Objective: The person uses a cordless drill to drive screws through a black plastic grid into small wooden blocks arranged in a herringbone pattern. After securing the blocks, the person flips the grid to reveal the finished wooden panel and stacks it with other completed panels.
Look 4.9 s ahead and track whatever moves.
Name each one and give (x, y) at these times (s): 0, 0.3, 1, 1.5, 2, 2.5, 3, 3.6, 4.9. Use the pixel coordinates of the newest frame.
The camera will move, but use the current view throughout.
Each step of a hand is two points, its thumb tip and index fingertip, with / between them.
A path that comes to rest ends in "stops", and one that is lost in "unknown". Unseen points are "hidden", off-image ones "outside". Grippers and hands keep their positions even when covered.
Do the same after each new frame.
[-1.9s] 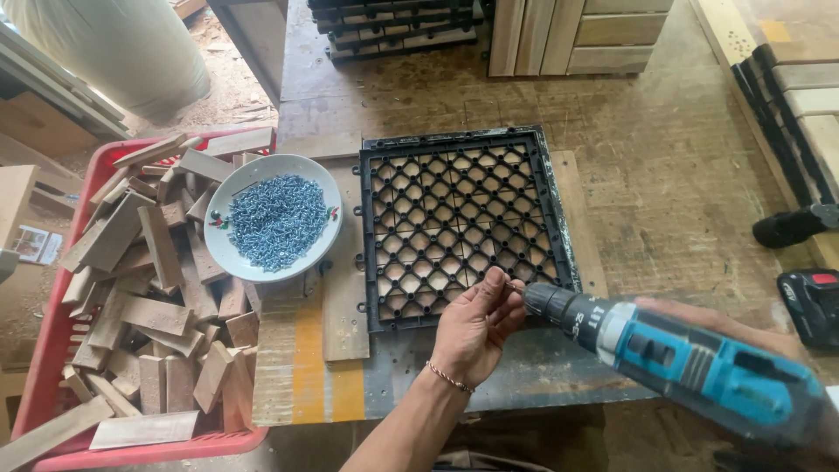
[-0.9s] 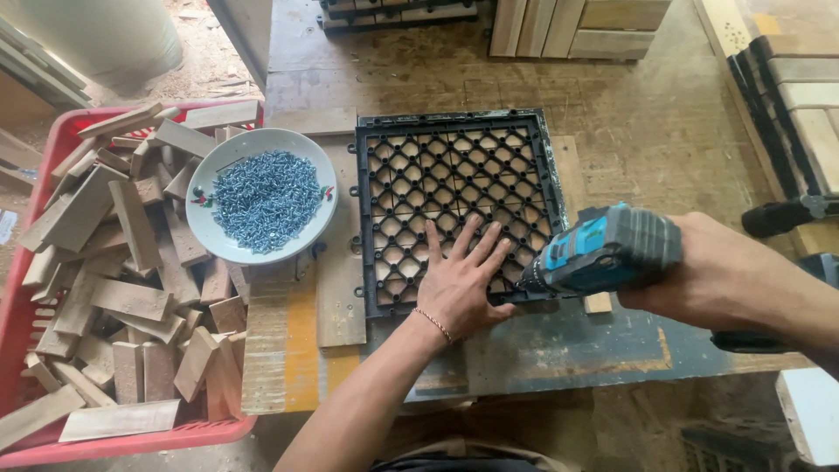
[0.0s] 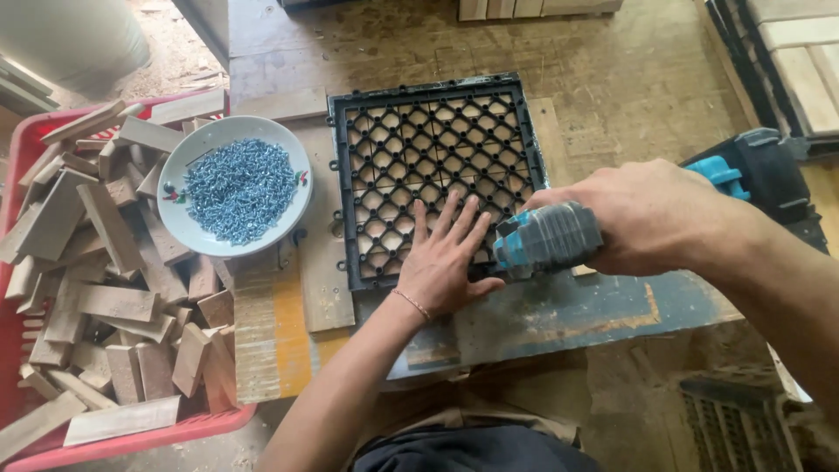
blue and black cordless drill: (577, 233) (628, 225) (680, 249) (669, 271) (658, 291) (628, 229) (549, 217) (512, 232) (691, 245)
wooden deck tile with black plastic grid: (439, 181) (446, 183) (446, 183) (446, 183) (446, 183) (442, 182) (441, 180) (446, 183) (499, 42)
small metal screw: hidden hidden hidden (415, 225) (462, 237) (477, 247) hidden hidden hidden
left hand: (504, 283)/(489, 213) (287, 194)/(256, 184) (281, 204)/(271, 205) (414, 233)/(413, 222) (439, 229)/(454, 234) (483, 273)/(444, 210) (480, 280)/(457, 230) (479, 283)/(460, 232) (492, 24)/(452, 24)
right hand: (570, 252)/(526, 209) (627, 265)/(625, 244) (634, 283)/(642, 225) (612, 297)/(633, 244) (601, 306)/(627, 250) (609, 279)/(580, 234) (571, 267)/(570, 242) (548, 258)/(552, 240) (666, 254)/(666, 187)

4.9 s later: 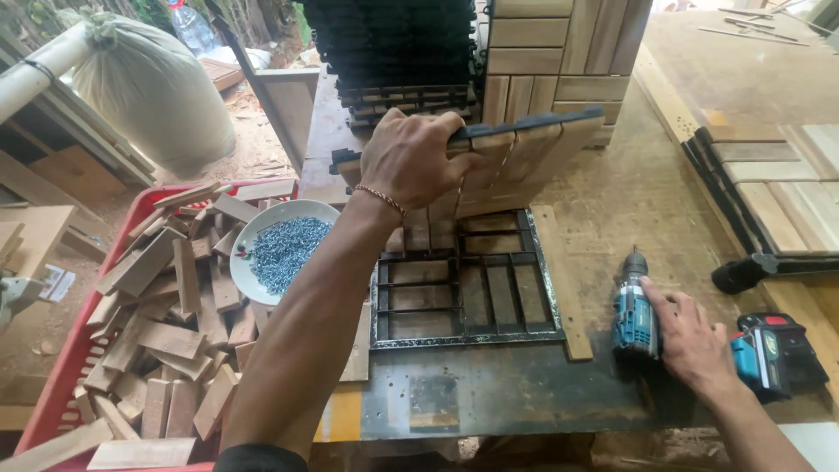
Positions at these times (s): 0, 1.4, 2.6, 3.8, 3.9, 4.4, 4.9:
blue and black cordless drill: (662, 328) (655, 329) (655, 329) (655, 329) (655, 329) (655, 329) (632, 321)
wooden deck tile with black plastic grid: (492, 164) (482, 290) (482, 290) (486, 219) (473, 242) (471, 265) (461, 262)
left hand: (483, 154)/(457, 153) (436, 359)/(388, 305) (452, 223)/(438, 197) (407, 253)/(400, 226) (401, 290)/(404, 279) (419, 353)/(417, 344) (302, 267)/(294, 262)
right hand: (655, 343)/(646, 280) (567, 295)/(586, 271) (550, 286)/(573, 263) (585, 264)/(596, 244) (567, 283)/(573, 262) (602, 342)/(558, 298) (685, 372)/(657, 293)

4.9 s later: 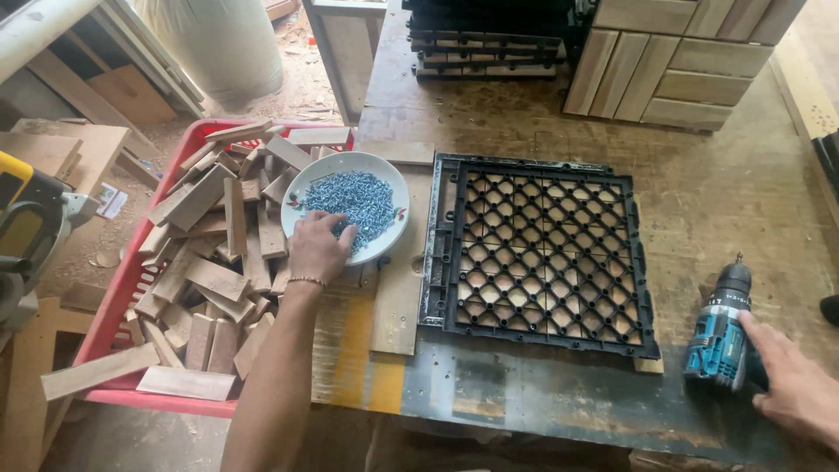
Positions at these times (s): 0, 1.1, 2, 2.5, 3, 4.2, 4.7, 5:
blue and black cordless drill: (724, 341) (712, 353) (619, 392) (582, 318) (501, 295) (715, 287) (739, 335) (739, 334)
wooden deck tile with black plastic grid: (545, 253) (545, 253) (545, 253) (539, 247) (538, 244) (545, 256) (619, 140) (632, 126)
small metal screw: hidden (412, 236) (484, 302) (478, 319) hidden hidden hidden hidden
left hand: (356, 226)/(347, 218) (410, 239)/(419, 239) (472, 294)/(482, 300) (464, 325)/(438, 298) (466, 324)/(441, 300) (469, 341)/(477, 308) (529, 153)/(503, 101) (544, 128)/(516, 90)
right hand: (760, 400)/(746, 309) (683, 439)/(669, 378) (629, 403)/(610, 326) (609, 361)/(603, 303) (552, 337)/(542, 311) (723, 314)/(729, 232) (730, 363)/(749, 289) (729, 372)/(750, 286)

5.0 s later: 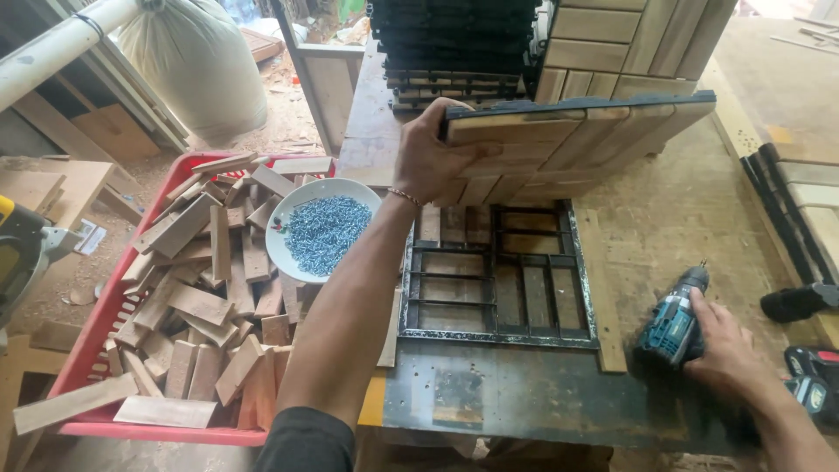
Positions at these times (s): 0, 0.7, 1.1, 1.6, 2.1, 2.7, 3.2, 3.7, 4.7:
blue and black cordless drill: (684, 328) (736, 353) stops
wooden deck tile with black plastic grid: (570, 147) (535, 236) (500, 286) (496, 283) (495, 283) (506, 280) (542, 241) (601, 214) (700, 282)
left hand: (495, 150)/(470, 119) (427, 205)/(400, 187) (408, 287)/(387, 278) (416, 320)/(387, 292) (487, 396)/(473, 370) (476, 362)/(447, 334) (437, 302)/(427, 244) (469, 233)/(429, 214) (640, 243)/(638, 224)
right hand: (687, 368)/(697, 288) (653, 281)/(653, 244) (598, 267)/(595, 257) (603, 251)/(608, 231) (557, 232)/(572, 219) (589, 259)/(606, 281) (624, 317)/(614, 281) (619, 326)/(627, 294) (712, 417)/(749, 373)

